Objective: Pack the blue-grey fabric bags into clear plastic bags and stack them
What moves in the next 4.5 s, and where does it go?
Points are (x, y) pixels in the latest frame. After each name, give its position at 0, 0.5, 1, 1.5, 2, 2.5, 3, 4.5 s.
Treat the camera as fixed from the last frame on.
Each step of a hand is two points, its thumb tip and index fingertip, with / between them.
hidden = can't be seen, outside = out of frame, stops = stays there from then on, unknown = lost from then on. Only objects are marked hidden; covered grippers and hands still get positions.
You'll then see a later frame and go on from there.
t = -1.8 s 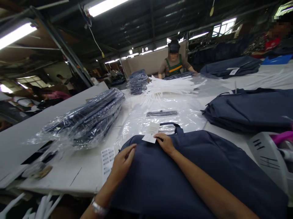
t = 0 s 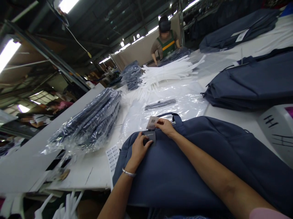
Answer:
blue-grey fabric bag with handles and tags: (195, 164) (195, 166) (196, 167) (195, 166) (190, 166) (187, 166) (187, 166) (179, 160)
left hand: (150, 141)/(149, 138) (140, 136)/(141, 131) (137, 138)/(137, 131) (143, 135)/(144, 132) (146, 144)/(144, 137) (148, 145)/(144, 136) (148, 146)/(143, 135) (166, 162)/(167, 151)
right hand: (153, 124)/(153, 123) (156, 124)/(155, 123) (156, 128)/(154, 129) (153, 143)/(149, 145) (167, 119)/(165, 114) (167, 115)/(172, 102) (162, 168)/(157, 157) (186, 181)/(182, 164)

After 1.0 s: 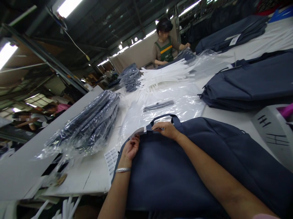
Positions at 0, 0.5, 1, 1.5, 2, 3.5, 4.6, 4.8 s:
blue-grey fabric bag with handles and tags: (195, 167) (194, 166) (189, 166) (187, 167) (187, 166) (178, 157) (162, 159) (163, 161)
left hand: (136, 140)/(136, 133) (142, 136)/(142, 133) (145, 146)/(143, 139) (147, 146)/(143, 138) (147, 147)/(142, 137) (165, 163)/(165, 152) unknown
right hand: (155, 129)/(152, 130) (152, 144)/(148, 146) (166, 120)/(164, 116) (165, 116)/(170, 104) (161, 170)/(156, 159) (184, 182)/(181, 165) (159, 186)/(144, 169) (158, 195)/(147, 177)

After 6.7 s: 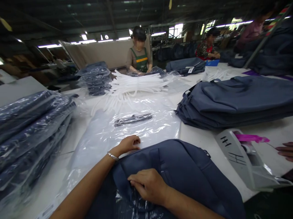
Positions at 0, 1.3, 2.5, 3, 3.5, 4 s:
blue-grey fabric bag with handles and tags: (163, 186) (152, 190) stops
clear plastic packing bag: (133, 128) (132, 126) (132, 125) (132, 127) (131, 126) (133, 135)
left hand: (141, 148)/(139, 143) (134, 126)/(136, 129) (88, 139)/(92, 135) (95, 153)/(95, 152) (101, 156)/(104, 146) (87, 178)/(95, 169)
right hand: (132, 183)/(128, 181) (160, 129)/(154, 126) (184, 123)/(179, 118) (186, 126)/(182, 126) (179, 129)/(174, 123) (189, 141)/(183, 139)

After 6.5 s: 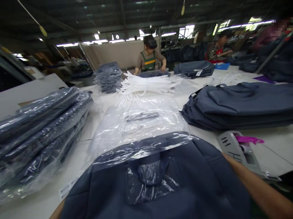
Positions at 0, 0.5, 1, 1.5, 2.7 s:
blue-grey fabric bag with handles and tags: (158, 179) (158, 179) (158, 179) (158, 179) (146, 184)
clear plastic packing bag: hidden (143, 136) (145, 147) (151, 154) (144, 158)

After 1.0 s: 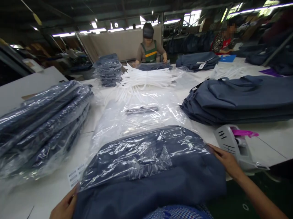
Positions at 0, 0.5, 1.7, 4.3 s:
blue-grey fabric bag with handles and tags: (153, 169) (153, 169) (146, 176) (127, 133)
clear plastic packing bag: (144, 140) (150, 146) (143, 149) hidden
left hand: (75, 189)/(80, 185) (72, 210)/(79, 196) (155, 185)/(153, 171) (119, 129)/(112, 121)
right hand: (210, 151)/(205, 145) (216, 156)/(211, 152) (188, 196)/(182, 201) unknown

